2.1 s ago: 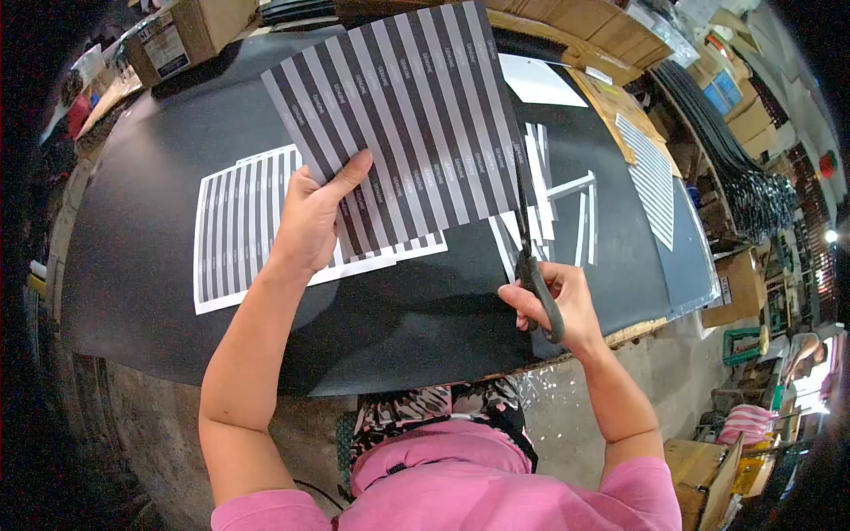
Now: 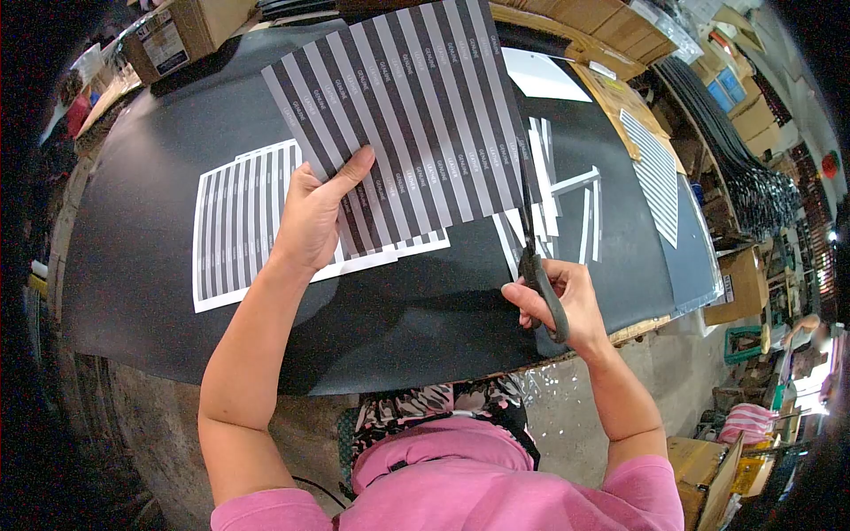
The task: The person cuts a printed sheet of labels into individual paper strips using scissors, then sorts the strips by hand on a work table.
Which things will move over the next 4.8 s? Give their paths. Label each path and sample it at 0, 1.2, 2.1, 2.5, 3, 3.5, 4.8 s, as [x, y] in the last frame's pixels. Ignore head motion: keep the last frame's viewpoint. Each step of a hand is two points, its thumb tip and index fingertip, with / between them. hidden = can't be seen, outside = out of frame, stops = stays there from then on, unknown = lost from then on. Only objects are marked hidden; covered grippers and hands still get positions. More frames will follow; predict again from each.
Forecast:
gray and black striped label sheet: [402, 126] [405, 128] [433, 148] [432, 148] [431, 149] [441, 161] [451, 168]
black-handled scissors: [530, 250] [533, 247] [537, 229] [537, 228] [535, 227] [537, 217] [546, 205]
left hand: [367, 152]/[372, 151] [369, 155]/[373, 152] [394, 171]/[399, 171] [392, 171]/[398, 173] [392, 172]/[397, 174] [406, 181]/[408, 182] [411, 187]/[416, 191]
right hand: [505, 290]/[519, 296] [508, 281]/[535, 307] [512, 262]/[531, 288] [512, 259]/[534, 288] [512, 260]/[533, 288] [516, 257]/[522, 268] [528, 248]/[532, 257]

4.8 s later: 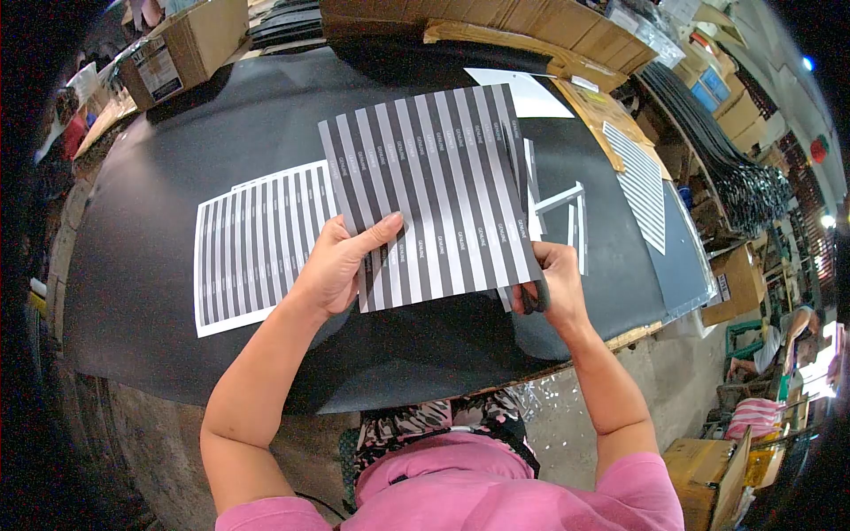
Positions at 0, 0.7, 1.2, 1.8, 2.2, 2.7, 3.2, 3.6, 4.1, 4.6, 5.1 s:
gray and black striped label sheet: [432, 196] [431, 199] [434, 198] [436, 202] [437, 208] [405, 178] [376, 147] [379, 154] stops
black-handled scissors: [525, 226] [525, 224] [523, 200] [523, 203] [521, 188] [523, 207] [507, 273] stops
left hand: [395, 216]/[400, 219] [397, 220]/[402, 222] [400, 220]/[405, 220] [399, 220]/[405, 221] [403, 224]/[410, 226] [376, 199]/[380, 201] [351, 182]/[356, 178] [358, 188]/[363, 181] stops
right hand: [510, 268]/[514, 275] [509, 265]/[513, 275] [501, 235]/[502, 238] [503, 240]/[505, 247] [501, 221]/[501, 227] [505, 240]/[507, 254] [485, 323]/[500, 322] [481, 315]/[497, 322] [480, 318]/[496, 320] [480, 316]/[496, 322] [482, 313]/[505, 327]

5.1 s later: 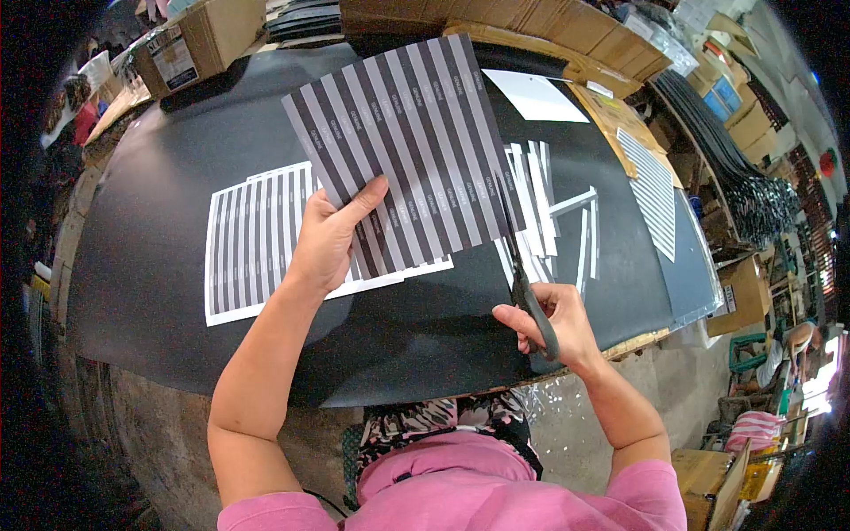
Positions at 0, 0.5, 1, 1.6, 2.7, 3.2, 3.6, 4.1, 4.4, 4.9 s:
gray and black striped label sheet: [404, 153] [402, 155] [403, 155] [428, 176] [426, 177] [426, 179] [439, 190] [428, 187] [438, 193] [445, 201]
black-handled scissors: [521, 272] [520, 273] [519, 273] [522, 253] [520, 251] [519, 249] [524, 233] [516, 242] [523, 238] [526, 234]
left hand: [381, 184]/[384, 180] [378, 182]/[383, 177] [380, 182]/[383, 181] [401, 200]/[406, 200] [399, 200]/[406, 203] [403, 198]/[409, 202] [414, 210]/[419, 215] [403, 202]/[406, 203] [415, 209]/[416, 212] [418, 218]/[423, 219]
right hand: [496, 311]/[518, 327] [498, 306]/[527, 332] [498, 304]/[527, 330] [504, 290]/[516, 307] [502, 281]/[524, 310] [501, 281]/[521, 305] [503, 272]/[510, 287] [499, 282]/[507, 298] [504, 280]/[506, 291] [508, 272]/[510, 284]

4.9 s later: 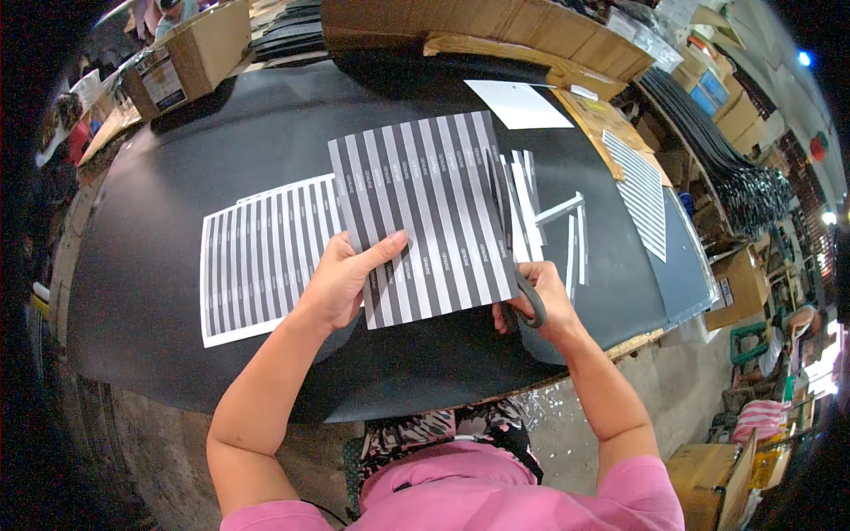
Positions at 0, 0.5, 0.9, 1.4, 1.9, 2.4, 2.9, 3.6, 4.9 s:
gray and black striped label sheet: [425, 218] [433, 221] [431, 219] [429, 218] [429, 219] [443, 234] [440, 229] [415, 206] [377, 181]
black-handled scissors: [509, 246] [518, 240] [519, 239] [517, 237] [516, 239] [522, 221] [518, 215] [521, 224] [497, 291]
left hand: [399, 236]/[405, 236] [406, 240]/[413, 242] [405, 239]/[412, 242] [403, 238]/[411, 240] [403, 238]/[412, 239] [418, 253]/[422, 251] [414, 250]/[421, 247] [391, 228]/[395, 229] [367, 207]/[372, 200]
right hand: [491, 284]/[494, 296] [499, 283]/[500, 286] [499, 281]/[503, 286] [502, 280]/[507, 291] [501, 282]/[507, 291] [503, 262]/[507, 269] [497, 252]/[500, 257] [504, 254]/[509, 273] [476, 336]/[497, 342]

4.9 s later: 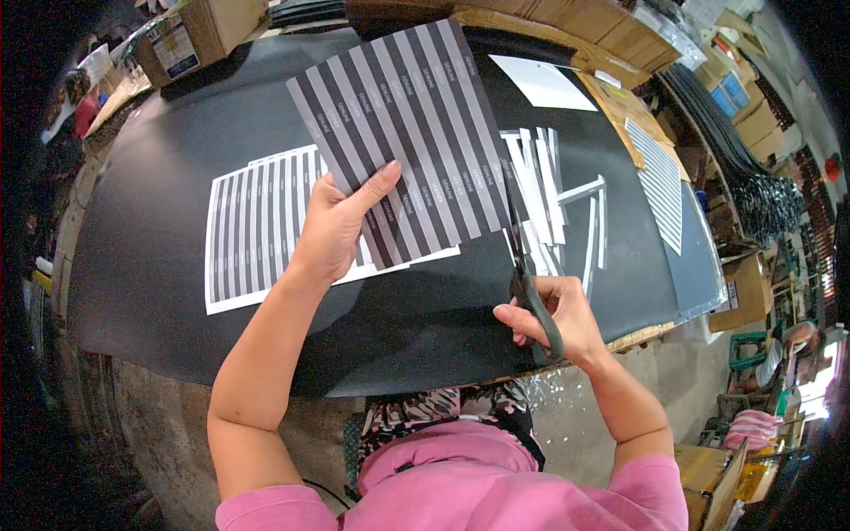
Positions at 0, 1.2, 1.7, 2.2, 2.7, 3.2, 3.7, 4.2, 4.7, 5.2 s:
gray and black striped label sheet: [405, 142] [403, 142] [405, 144] [426, 165] [421, 163] [421, 163] [421, 160] [448, 188] stops
black-handled scissors: [521, 267] [524, 268] [523, 267] [520, 243] [518, 238] [518, 239] [515, 231] [528, 220] stops
left hand: [393, 168]/[397, 162] [393, 170]/[398, 163] [391, 167]/[396, 164] [411, 184]/[417, 186] [409, 182]/[413, 185] [408, 181]/[412, 185] [410, 181]/[409, 177] [434, 209]/[439, 207] [432, 205]/[439, 204] [430, 204]/[437, 200]
right hand: [497, 311]/[516, 320] [499, 302]/[529, 325] [501, 299]/[528, 323] [500, 281]/[517, 299] [499, 274]/[520, 297] [498, 272]/[521, 298] [500, 276]/[512, 291] [510, 272]/[515, 274] [510, 260]/[516, 269] [510, 257]/[517, 269]

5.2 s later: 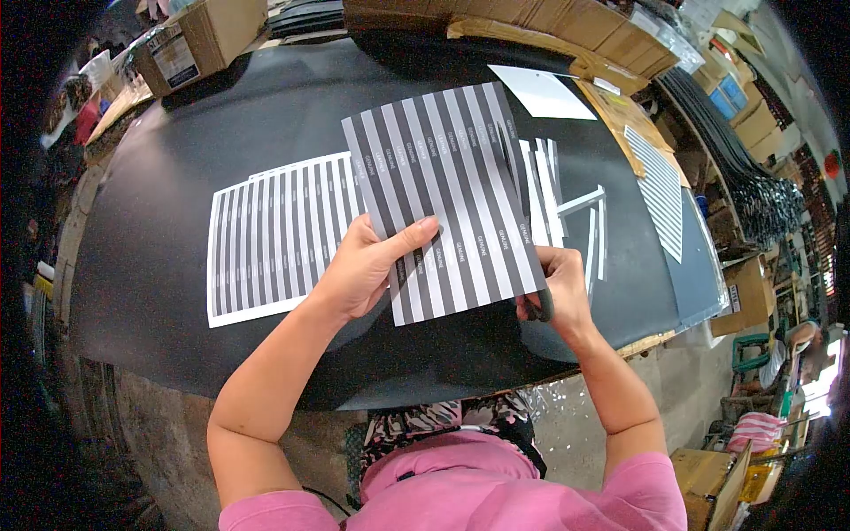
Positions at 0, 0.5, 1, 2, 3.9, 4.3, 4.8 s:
gray and black striped label sheet: [446, 202] [446, 202] [447, 204] [456, 216] [388, 163] stops
black-handled scissors: [527, 230] [527, 230] [528, 230] [526, 204] hidden [507, 273] [507, 273]
left hand: [429, 223]/[435, 218] [429, 221]/[437, 220] [431, 224]/[437, 222] [441, 235]/[446, 232] [390, 186]/[394, 179] stops
right hand: [509, 273]/[517, 284] [507, 270]/[518, 285] [508, 272]/[518, 284] [504, 243]/[509, 248] unknown

